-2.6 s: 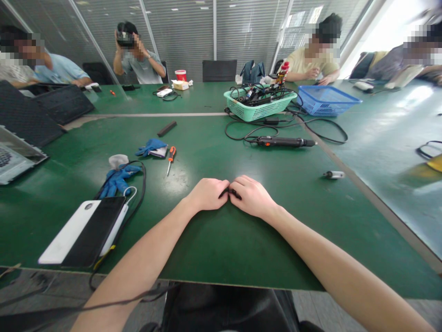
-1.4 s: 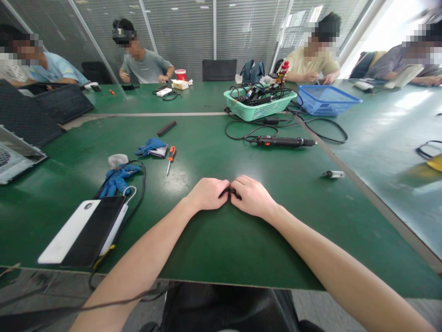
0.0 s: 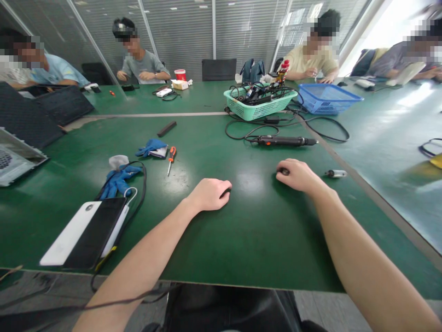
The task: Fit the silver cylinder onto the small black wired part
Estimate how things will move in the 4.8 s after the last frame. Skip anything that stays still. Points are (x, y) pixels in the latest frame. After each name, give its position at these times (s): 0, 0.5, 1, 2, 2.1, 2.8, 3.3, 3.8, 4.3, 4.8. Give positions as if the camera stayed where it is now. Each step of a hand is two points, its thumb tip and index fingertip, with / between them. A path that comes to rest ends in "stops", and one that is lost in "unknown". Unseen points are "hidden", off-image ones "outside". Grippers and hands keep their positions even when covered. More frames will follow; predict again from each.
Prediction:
silver cylinder with black end: (283, 171) (311, 167) (290, 173) (238, 185) (232, 187) (230, 178) stops
silver cylinder with black end: (336, 173) hidden hidden hidden hidden (251, 180) (238, 197) (238, 198) (237, 198) (236, 194)
left hand: (228, 194)/(230, 191) (228, 194)/(230, 191) (228, 194)/(230, 192) (231, 192)/(229, 181) (232, 193)/(228, 184) (225, 185)/(225, 179) (224, 184)/(228, 173) (225, 185)/(227, 173) (223, 185)/(227, 173) (231, 195)/(229, 191)
right hand: (279, 175)/(278, 173) (305, 169)/(307, 169) (305, 166)/(325, 169) (238, 190)/(238, 182) (235, 196)/(231, 181) (258, 183)/(251, 177) (242, 202)/(235, 196) (241, 203)/(236, 196) (242, 202)/(237, 195) (240, 199)/(239, 195)

